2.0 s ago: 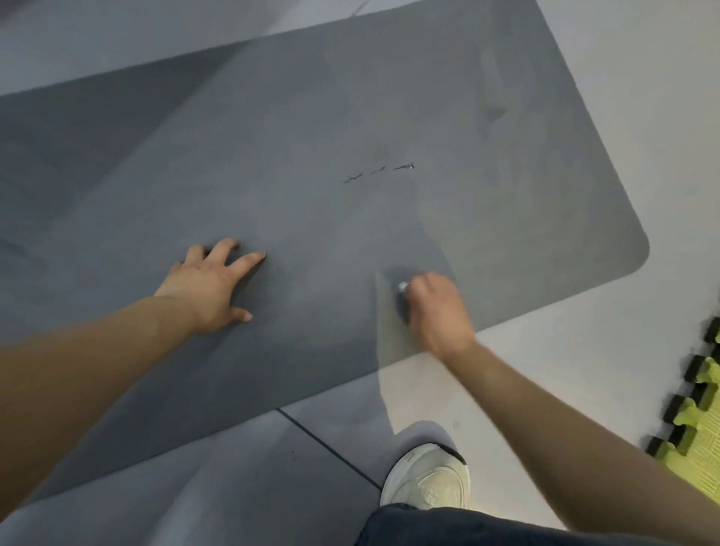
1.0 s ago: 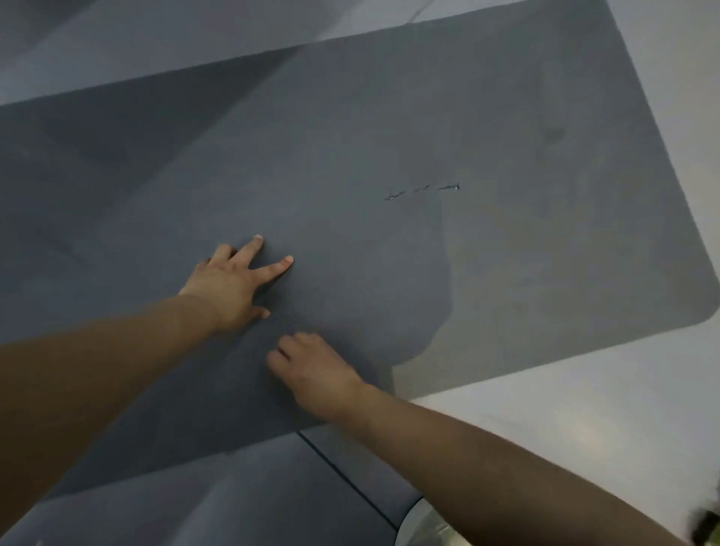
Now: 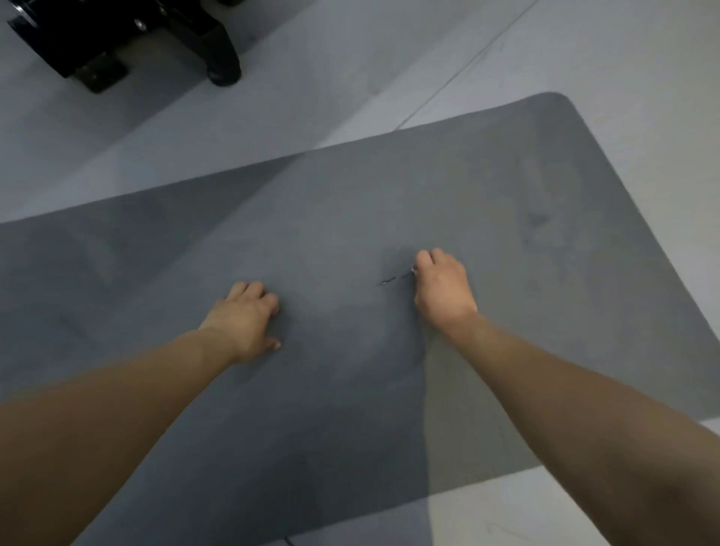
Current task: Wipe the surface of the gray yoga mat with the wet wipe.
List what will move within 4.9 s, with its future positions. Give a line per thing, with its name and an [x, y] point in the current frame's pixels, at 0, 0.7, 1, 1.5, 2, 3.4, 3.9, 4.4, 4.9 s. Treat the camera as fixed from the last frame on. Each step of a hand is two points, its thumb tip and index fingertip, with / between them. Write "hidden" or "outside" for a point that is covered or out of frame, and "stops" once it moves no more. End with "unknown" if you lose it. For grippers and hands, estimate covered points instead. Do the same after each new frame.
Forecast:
small white wet wipe: [414, 270] hidden hidden hidden hidden hidden hidden [377, 140] [323, 186]
left hand: [281, 344]/[273, 310] [266, 305]/[279, 277] [270, 307]/[264, 236] [263, 276]/[265, 219] [260, 269]/[256, 193] stops
right hand: [431, 286]/[426, 276] [392, 266]/[389, 259] [290, 339]/[277, 326] [300, 314]/[288, 298] [364, 226]/[358, 221] [280, 218]/[271, 204] [344, 166]/[339, 165] [388, 146]/[384, 140] [333, 190]/[335, 193]

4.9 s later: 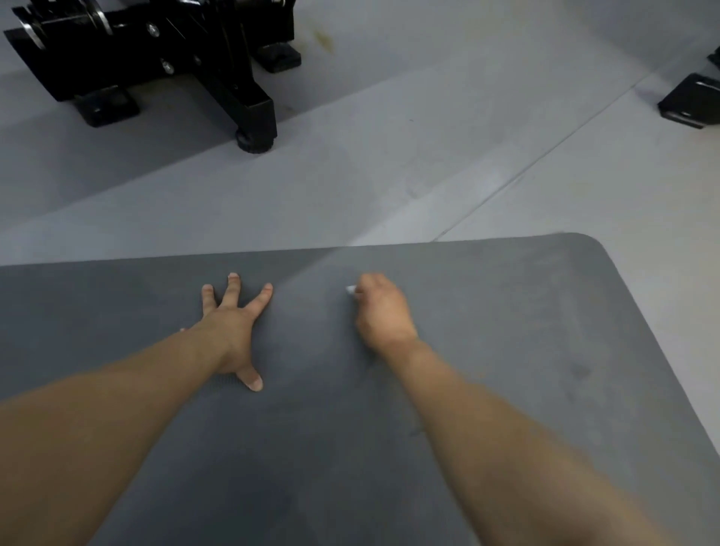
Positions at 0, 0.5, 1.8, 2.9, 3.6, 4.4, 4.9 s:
small white wet wipe: [352, 290] [368, 364] hidden outside outside hidden hidden
left hand: [261, 392]/[271, 281] [259, 386]/[262, 291] outside outside/[520, 528] outside outside/[533, 523] outside/[521, 477]
right hand: [364, 298]/[365, 301] [380, 363]/[378, 361] outside outside outside outside [706, 543]/outside

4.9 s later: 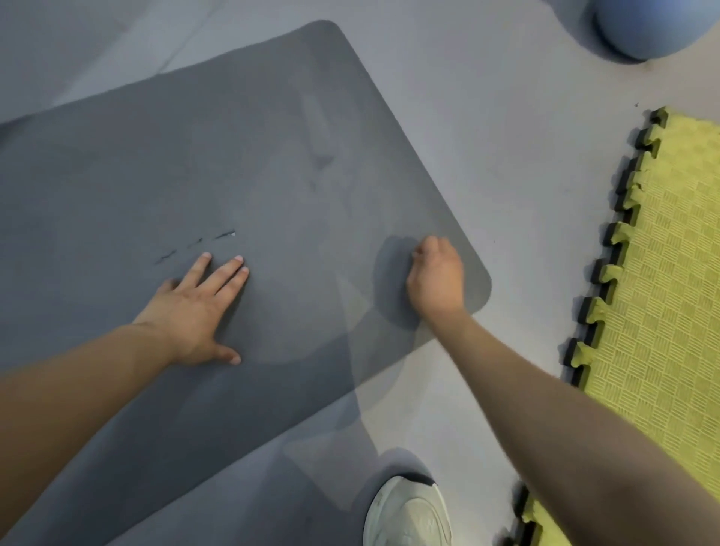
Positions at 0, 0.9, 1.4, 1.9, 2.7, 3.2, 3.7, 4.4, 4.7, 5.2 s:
small white wet wipe: hidden hidden hidden [353, 171] [334, 146] [245, 164] [308, 120] [250, 146] [263, 136] [285, 121]
left hand: [249, 359]/[250, 260] [206, 339]/[219, 239] [202, 326]/[217, 239] [172, 304]/[187, 233] [158, 297]/[151, 209] [162, 291]/[120, 196] [158, 286]/[117, 189] [85, 231]/[63, 137] [76, 230]/[63, 137] [88, 230]/[69, 138]
right hand: [425, 260]/[423, 262] [261, 355]/[249, 345] [353, 225]/[351, 226] [364, 176]/[366, 179] [344, 149]/[345, 151] [265, 173]/[259, 170] [318, 122]/[316, 121] [258, 145]/[255, 147] [154, 222]/[148, 223] [202, 197]/[195, 193]

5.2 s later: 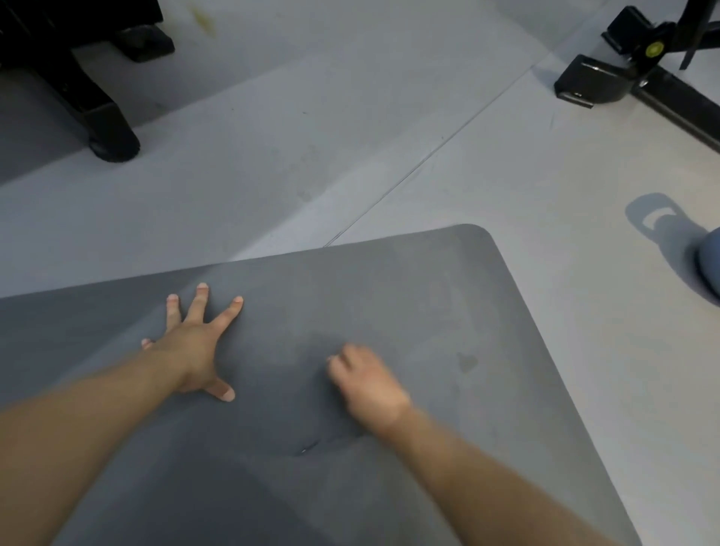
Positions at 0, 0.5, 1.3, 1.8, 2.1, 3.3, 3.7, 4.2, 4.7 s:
small white wet wipe: [434, 312] [454, 302] [456, 276] [278, 310] [451, 256] hidden [370, 243] [417, 265] [464, 286]
left hand: [238, 404]/[242, 298] [235, 404]/[241, 297] [240, 393]/[225, 287] [233, 376]/[226, 285] [234, 372]/[223, 270] [233, 373]/[223, 272] [235, 374]/[224, 273] [231, 369]/[228, 273] [403, 385]/[384, 316]
right hand: [352, 383]/[342, 374] [460, 309]/[459, 310] [463, 281]/[464, 283] [304, 321]/[290, 315] [461, 259]/[461, 261] [254, 273]/[247, 264] [390, 256]/[381, 250] [436, 261]/[432, 259] [475, 292]/[475, 293]

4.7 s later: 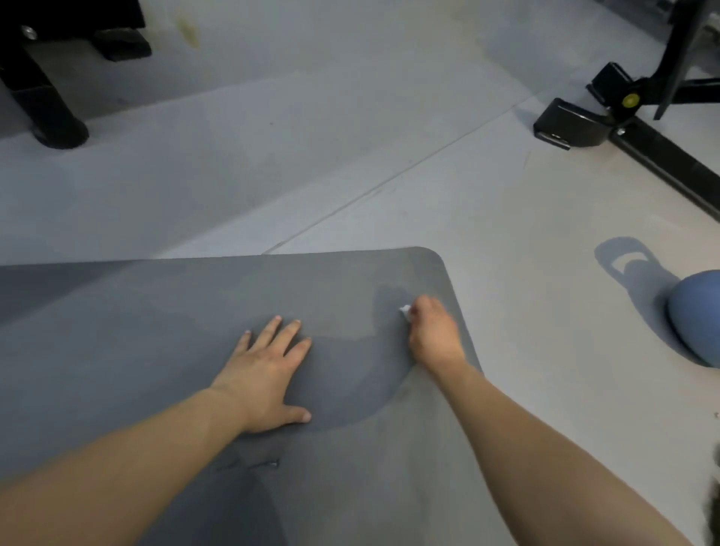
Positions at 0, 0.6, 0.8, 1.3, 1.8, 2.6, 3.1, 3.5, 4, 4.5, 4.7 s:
small white wet wipe: [405, 311] [374, 333] [374, 325] [372, 291] [370, 275] [363, 258] [378, 261] [416, 303] [428, 306] [431, 301] [444, 346]
left hand: [314, 413]/[310, 334] [356, 320]/[347, 293] [355, 319]/[348, 276] [351, 326]/[345, 282] [353, 322]/[346, 280] [353, 320]/[343, 275] [353, 324]/[350, 281] [364, 327]/[364, 289] [390, 301]/[394, 275] [395, 312]/[396, 277] [400, 319]/[403, 281]
right hand: [415, 318]/[416, 319] [378, 340]/[375, 339] [378, 335]/[374, 329] [379, 300]/[376, 300] [377, 278]/[374, 277] [377, 263]/[371, 263] [392, 267]/[387, 266] [432, 308]/[422, 306] [443, 311]/[433, 307] [446, 307]/[437, 305] [459, 354]/[449, 348]

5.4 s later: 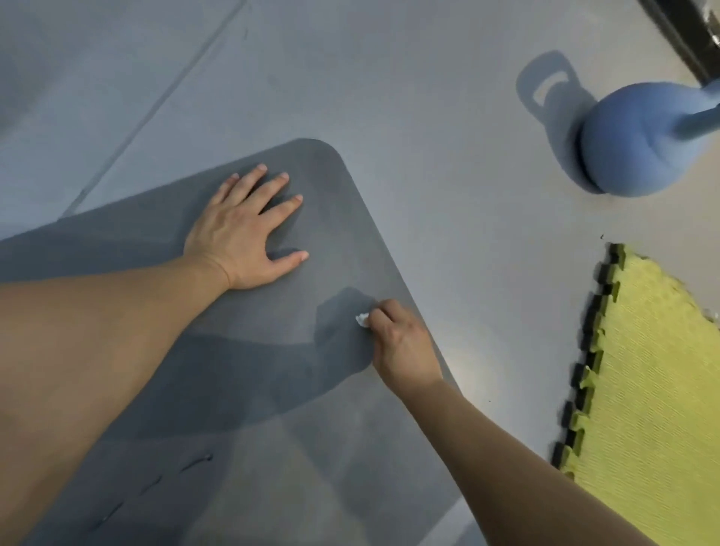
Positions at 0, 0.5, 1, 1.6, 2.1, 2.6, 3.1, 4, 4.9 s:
small white wet wipe: [362, 320] [336, 270] [301, 299] [304, 339] [355, 426] [384, 449] [343, 381] [434, 446] [412, 360]
left hand: [304, 250]/[293, 193] [294, 237]/[295, 193] [292, 238]/[295, 192] [291, 238]/[294, 193] [311, 249]/[298, 194] [328, 314]/[319, 267] [340, 324]/[357, 298] [385, 365]/[373, 329] [383, 407]/[409, 313]
right hand: [378, 328]/[371, 326] [350, 271]/[349, 281] [325, 304]/[311, 305] [325, 340]/[316, 344] [374, 430]/[360, 431] [402, 459]/[384, 451] [363, 386]/[351, 384] [446, 457]/[439, 451] [427, 368]/[421, 366]

